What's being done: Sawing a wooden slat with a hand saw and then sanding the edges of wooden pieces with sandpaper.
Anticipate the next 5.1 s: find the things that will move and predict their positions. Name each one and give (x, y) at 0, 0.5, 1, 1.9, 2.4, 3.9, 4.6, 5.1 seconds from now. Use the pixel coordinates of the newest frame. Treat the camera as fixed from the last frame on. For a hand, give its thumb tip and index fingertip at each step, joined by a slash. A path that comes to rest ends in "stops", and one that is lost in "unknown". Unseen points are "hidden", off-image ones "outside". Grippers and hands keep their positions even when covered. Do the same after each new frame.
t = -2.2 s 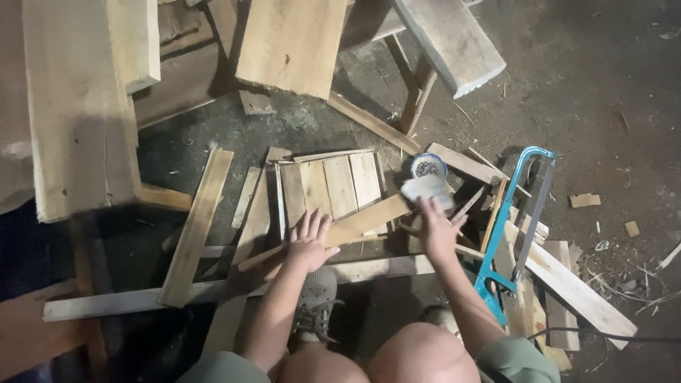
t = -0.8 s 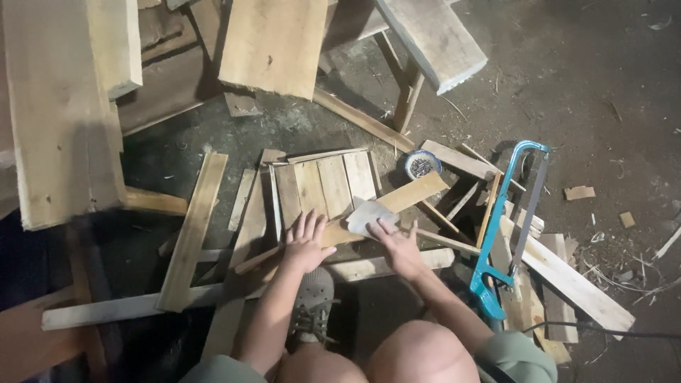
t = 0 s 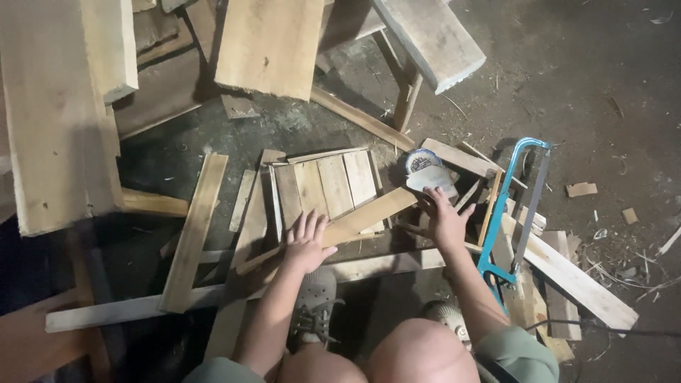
grey sandpaper sheet: (431, 182) (435, 181) (435, 177) (364, 209) (370, 213) (407, 179) (417, 169) (412, 171)
long light wooden slat: (347, 224) (344, 226) (347, 226) (348, 223) (347, 224) (348, 222) (343, 228) (342, 210)
left hand: (335, 247)/(324, 217) (335, 247)/(324, 218) (336, 247)/(325, 217) (335, 247)/(324, 217) (335, 248)/(324, 218) (300, 274)/(282, 246) (304, 284)/(299, 287) (295, 257)/(285, 272)
right hand: (432, 211)/(425, 190) (437, 216)/(426, 191) (439, 212)/(429, 185) (388, 230)/(372, 213) (395, 239)/(374, 217) (403, 215)/(404, 192) (418, 200)/(414, 179) (415, 198)/(413, 174)

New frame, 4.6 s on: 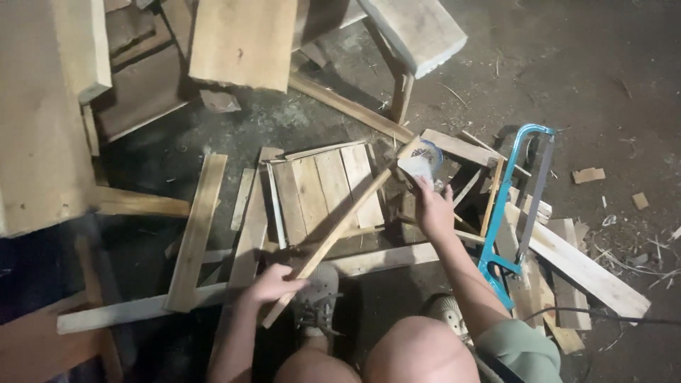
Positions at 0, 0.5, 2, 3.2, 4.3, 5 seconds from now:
grey sandpaper sheet: (416, 165) (411, 166) (420, 168) (367, 219) (450, 212) (502, 199)
long light wooden slat: (343, 227) (343, 209) (343, 229) stops
left hand: (305, 284)/(301, 287) (296, 257)/(287, 272) (333, 243)/(319, 217) stops
right hand: (418, 197)/(414, 175) (415, 195)/(412, 170) (417, 194)/(409, 177) (383, 240)/(371, 232) (436, 232)/(426, 213) (481, 212)/(482, 192)

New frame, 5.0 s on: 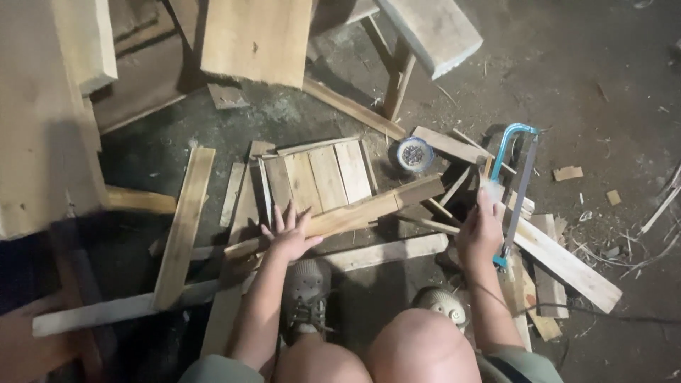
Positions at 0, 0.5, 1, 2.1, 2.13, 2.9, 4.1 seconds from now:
grey sandpaper sheet: (491, 194) (405, 199) (434, 193) (399, 199) (400, 199) (424, 179) (380, 199)
right hand: (470, 207)/(472, 187) (388, 204)/(397, 211) (422, 216)/(415, 200) (401, 223)/(386, 206) (405, 221)/(389, 204) (427, 205)/(416, 185) (393, 226)/(375, 208)

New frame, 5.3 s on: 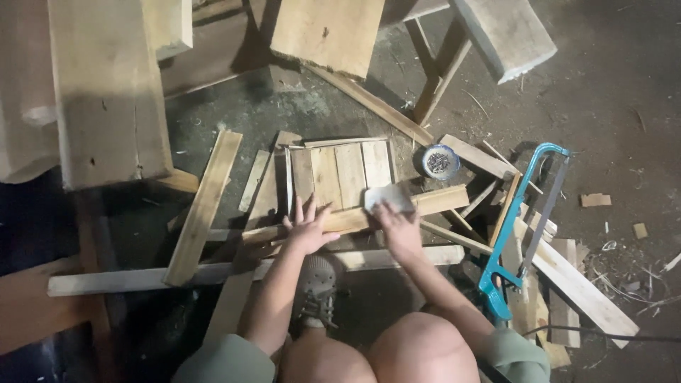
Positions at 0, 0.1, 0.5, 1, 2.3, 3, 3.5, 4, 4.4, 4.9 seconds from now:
grey sandpaper sheet: (387, 200) (381, 201) (438, 184) (444, 183) (458, 185) (459, 178) (458, 187) (455, 191) stops
right hand: (390, 222)/(377, 206) (384, 224)/(370, 210) (431, 211)/(419, 191) (438, 211)/(426, 190) (451, 204)/(449, 188) (453, 207)/(445, 186) (453, 214)/(444, 191) (448, 218)/(438, 197) (445, 215)/(440, 195) (442, 218)/(435, 200)

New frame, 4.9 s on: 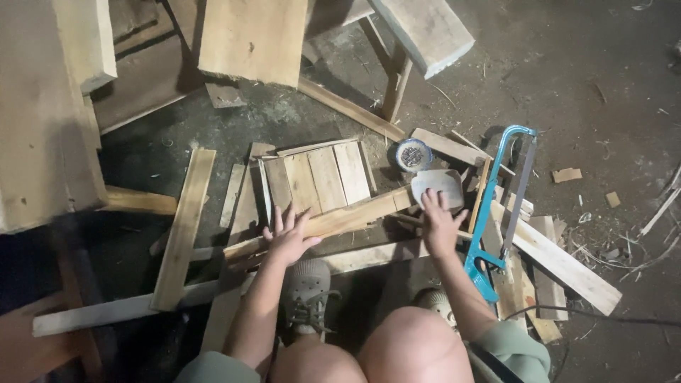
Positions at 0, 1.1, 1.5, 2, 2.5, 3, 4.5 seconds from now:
grey sandpaper sheet: (437, 189) (409, 201) (431, 192) (403, 185) (408, 186) (424, 179) (426, 172)
right hand: (424, 215)/(415, 198) (412, 226)/(403, 207) (426, 219)/(415, 199) (404, 209)/(392, 192) (408, 213)/(397, 196) (419, 205)/(410, 185) (427, 207)/(415, 181)

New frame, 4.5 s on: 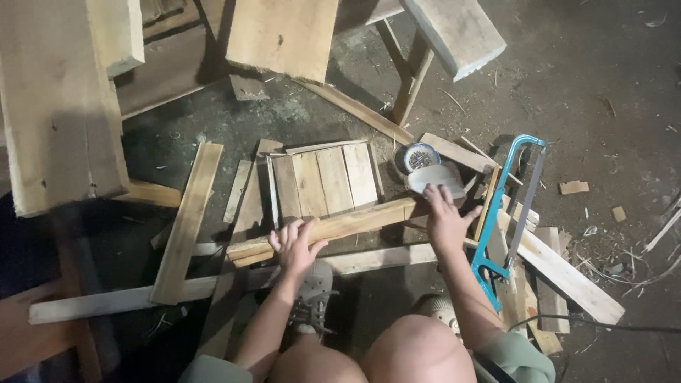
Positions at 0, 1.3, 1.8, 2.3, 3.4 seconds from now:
grey sandpaper sheet: (434, 181) (370, 208) (379, 203) (380, 219) (387, 210)
right hand: (433, 216)/(423, 189) (386, 229)/(371, 209) (388, 227)/(375, 209) (400, 242)/(385, 225) (401, 234)/(389, 221)

